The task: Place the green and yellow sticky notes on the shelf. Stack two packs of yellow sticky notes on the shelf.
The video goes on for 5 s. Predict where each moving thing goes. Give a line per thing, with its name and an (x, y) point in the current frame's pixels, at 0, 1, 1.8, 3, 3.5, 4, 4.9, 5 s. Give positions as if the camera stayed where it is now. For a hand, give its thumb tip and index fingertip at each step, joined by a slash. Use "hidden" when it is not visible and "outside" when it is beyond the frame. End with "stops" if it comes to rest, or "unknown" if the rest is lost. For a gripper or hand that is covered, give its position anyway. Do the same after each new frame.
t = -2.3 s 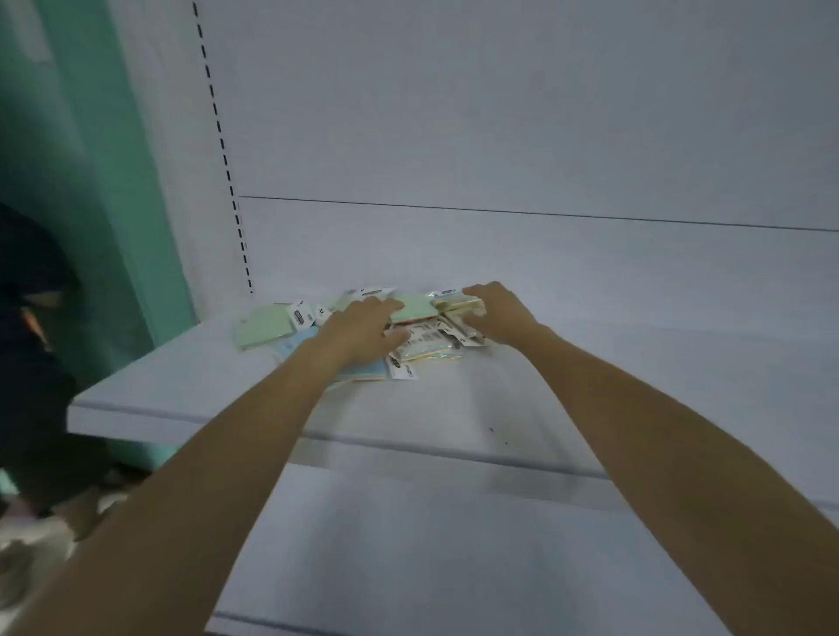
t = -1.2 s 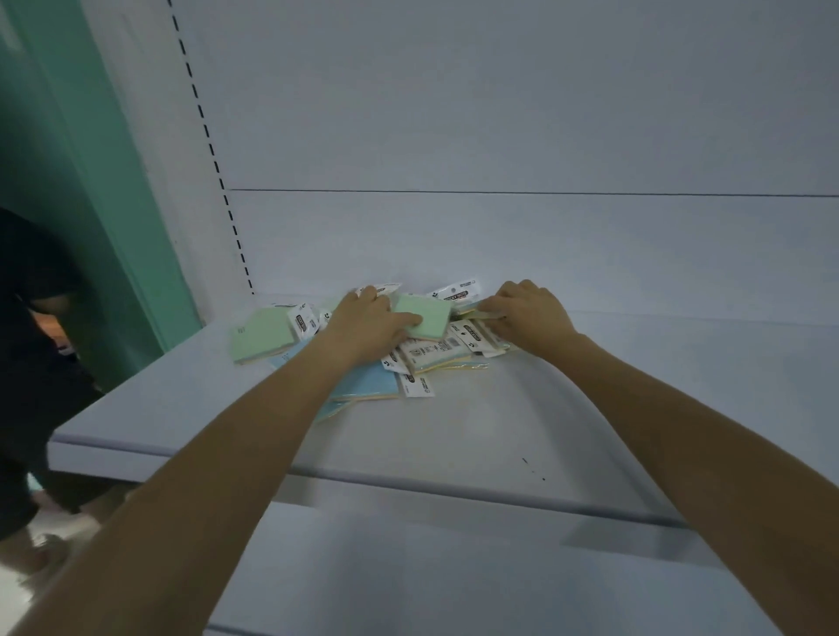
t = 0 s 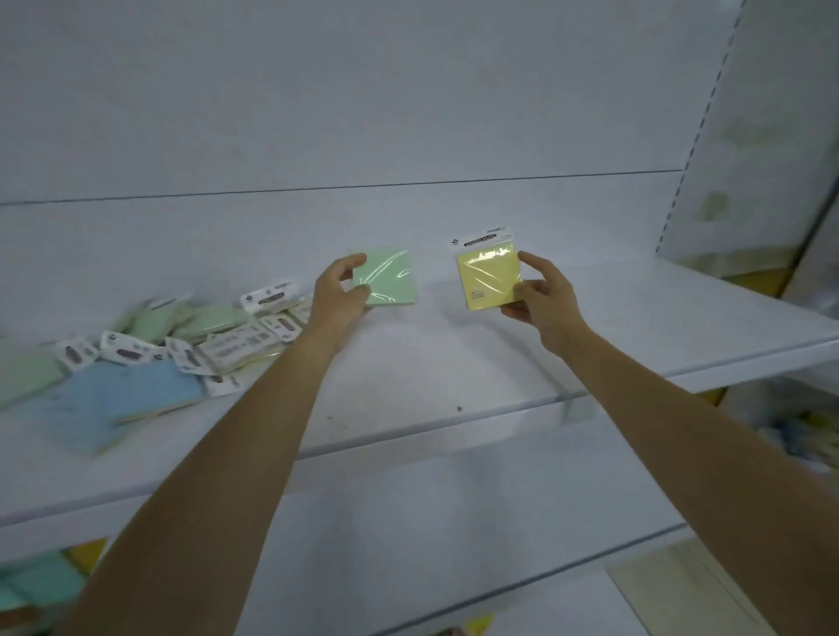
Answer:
green sticky note pack: (385, 278) (617, 251) (594, 269) (595, 278) stops
yellow sticky note pack: (489, 273) (699, 248) (665, 261) hidden (674, 265) stops
left hand: (363, 289)/(366, 256) (613, 254)/(604, 235) (594, 268)/(575, 258) (600, 262)/(580, 251) (427, 297)/(405, 282) (312, 309)/(302, 285) (264, 293)/(295, 257) (255, 284)/(277, 248)
right hand: (520, 291)/(514, 260) (721, 255)/(713, 242) (685, 261)/(666, 262) (649, 249)/(634, 237) (479, 273)/(458, 250) (369, 304)/(354, 280) (337, 307)/(325, 295) (342, 290)/(330, 281)

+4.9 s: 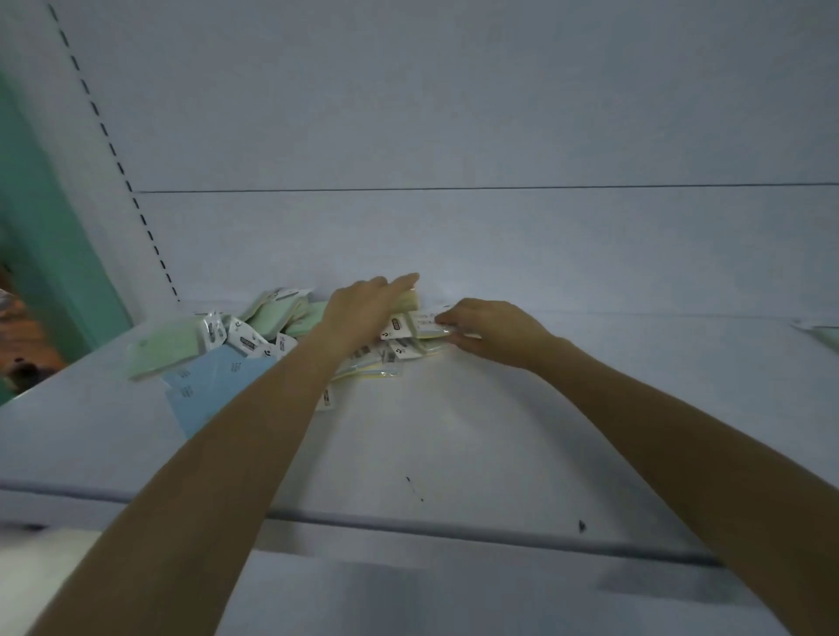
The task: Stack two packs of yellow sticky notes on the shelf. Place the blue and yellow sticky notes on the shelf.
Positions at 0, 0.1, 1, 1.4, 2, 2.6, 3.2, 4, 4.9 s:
yellow sticky note pack: (404, 302) (397, 293) (481, 286) (725, 330) outside outside outside outside outside
yellow sticky note pack: (434, 323) (448, 317) (593, 313) outside outside outside outside hidden hidden
left hand: (376, 302)/(415, 266) (369, 292)/(397, 254) (465, 296)/(460, 265) (707, 344)/(696, 291) outside outside outside outside outside/(799, 298)
right hand: (449, 331)/(438, 314) (458, 313)/(447, 299) (624, 326)/(625, 312) outside outside outside outside outside outside

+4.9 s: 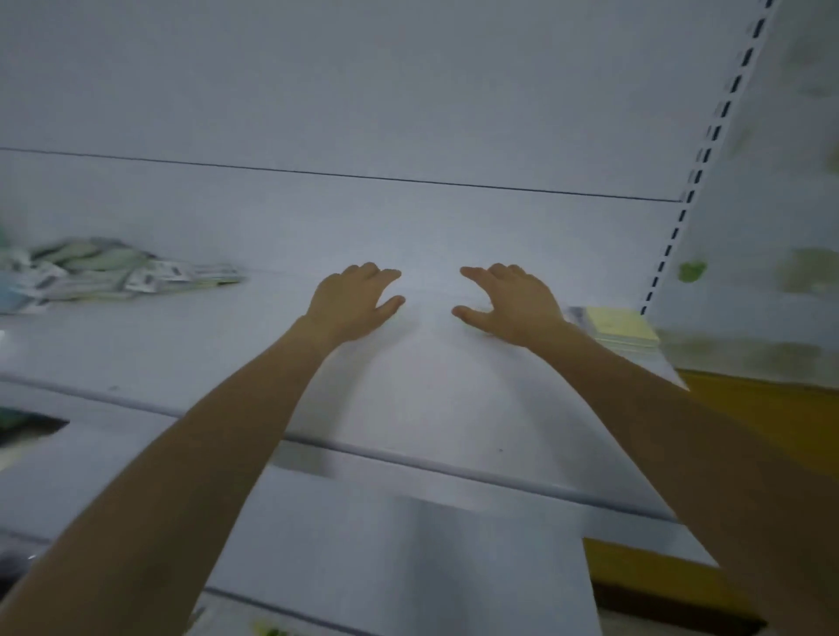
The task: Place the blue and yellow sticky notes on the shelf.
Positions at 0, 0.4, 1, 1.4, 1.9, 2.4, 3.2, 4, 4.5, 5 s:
blue sticky note pack: outside outside outside outside outside (77, 251) (386, 296) (439, 315) (433, 310) (433, 310)
yellow sticky note pack: hidden hidden (79, 278) (81, 282) (86, 255) (194, 288) (552, 378) (638, 288) (618, 311) (617, 317)
left hand: (401, 292)/(397, 265) (88, 298)/(91, 277) outside/(8, 272) (8, 292)/outside outside (65, 250)/(85, 229) (364, 310)/(380, 273) (416, 310)/(417, 296) (407, 297)/(408, 288) (391, 310)/(391, 308)
right hand: (455, 305)/(464, 265) (199, 297)/(218, 267) (76, 283)/(85, 259) (72, 295)/(82, 278) (84, 246)/(99, 218) (196, 284)/(185, 266) (567, 404)/(567, 358) (656, 302)/(660, 273) (646, 315)/(640, 293) (647, 317)/(637, 309)

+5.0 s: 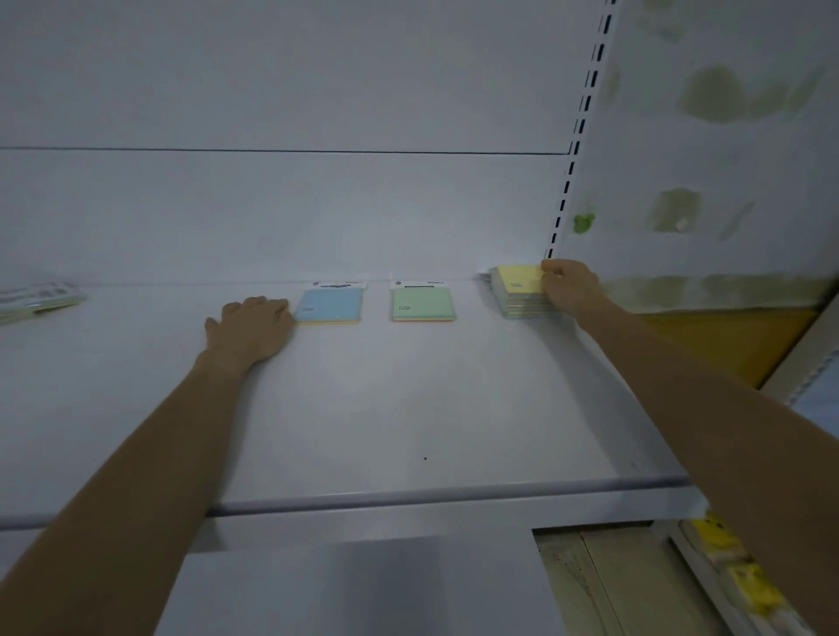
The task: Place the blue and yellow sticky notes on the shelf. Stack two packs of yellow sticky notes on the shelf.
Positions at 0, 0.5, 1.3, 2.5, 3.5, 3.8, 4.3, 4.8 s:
yellow sticky note pack: hidden hidden outside outside outside outside (67, 300) (358, 314)
yellow sticky note pack: hidden hidden outside (43, 308) (14, 290) (20, 289) (133, 314) (440, 367)
left hand: (280, 311)/(282, 307) (280, 311)/(279, 310) outside outside outside outside (9, 290)/(9, 233) (319, 305)/(329, 277)
right hand: (550, 276)/(539, 268) (416, 287)/(414, 271) outside (58, 322)/(72, 298) (44, 283)/(44, 272) (45, 279)/(52, 260) (142, 301)/(172, 262) (466, 355)/(485, 312)

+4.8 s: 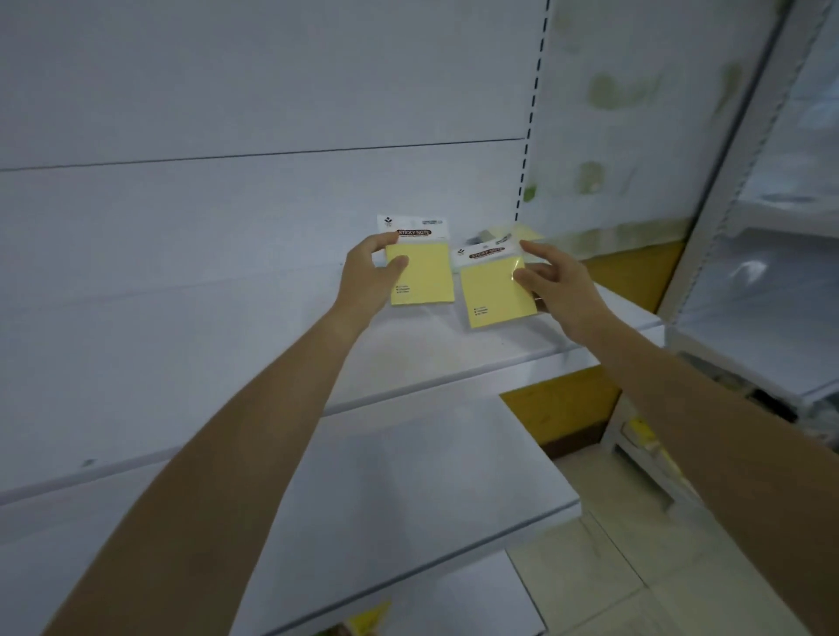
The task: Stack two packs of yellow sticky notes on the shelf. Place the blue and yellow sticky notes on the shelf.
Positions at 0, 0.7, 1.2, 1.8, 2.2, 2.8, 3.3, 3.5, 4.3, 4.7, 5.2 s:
yellow sticky note pack: (418, 266) (464, 212) (467, 209) (504, 220) stops
yellow sticky note pack: (496, 286) (532, 212) (508, 229) hidden hidden hidden hidden hidden hidden hidden hidden
left hand: (402, 258)/(398, 239) (455, 201)/(445, 187) (460, 200)/(445, 190) (499, 213)/(481, 212) (513, 219)/(493, 216) (470, 232)/(449, 225) (296, 320)/(285, 301) (138, 360)/(129, 328) outside outside outside
right hand: (516, 271)/(517, 244) (552, 203)/(551, 191) (519, 218)/(519, 212) (529, 260)/(531, 231) (531, 268)/(527, 239) (547, 241)/(551, 204) (347, 282)/(339, 267) (232, 312)/(224, 291) outside outside outside

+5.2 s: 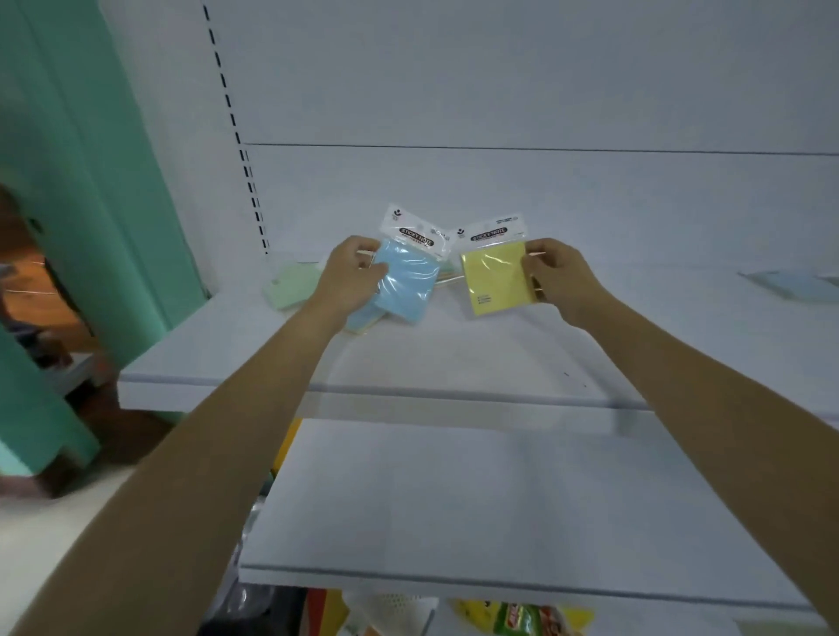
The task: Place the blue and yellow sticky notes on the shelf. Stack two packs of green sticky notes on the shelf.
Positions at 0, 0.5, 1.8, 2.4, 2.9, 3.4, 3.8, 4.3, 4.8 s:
blue sticky note pack: (406, 273) (541, 265) (798, 274) (825, 282) (806, 282) stops
yellow sticky note pack: (497, 271) (639, 288) outside outside outside outside outside outside hidden
left hand: (382, 265)/(380, 248) (518, 262)/(509, 246) (798, 261)/(752, 251) outside/(828, 257) outside outside outside outside (627, 288)/(596, 278)
right hand: (528, 261)/(514, 251) (673, 280)/(662, 262) outside outside outside outside outside outside (685, 278)/(659, 254)

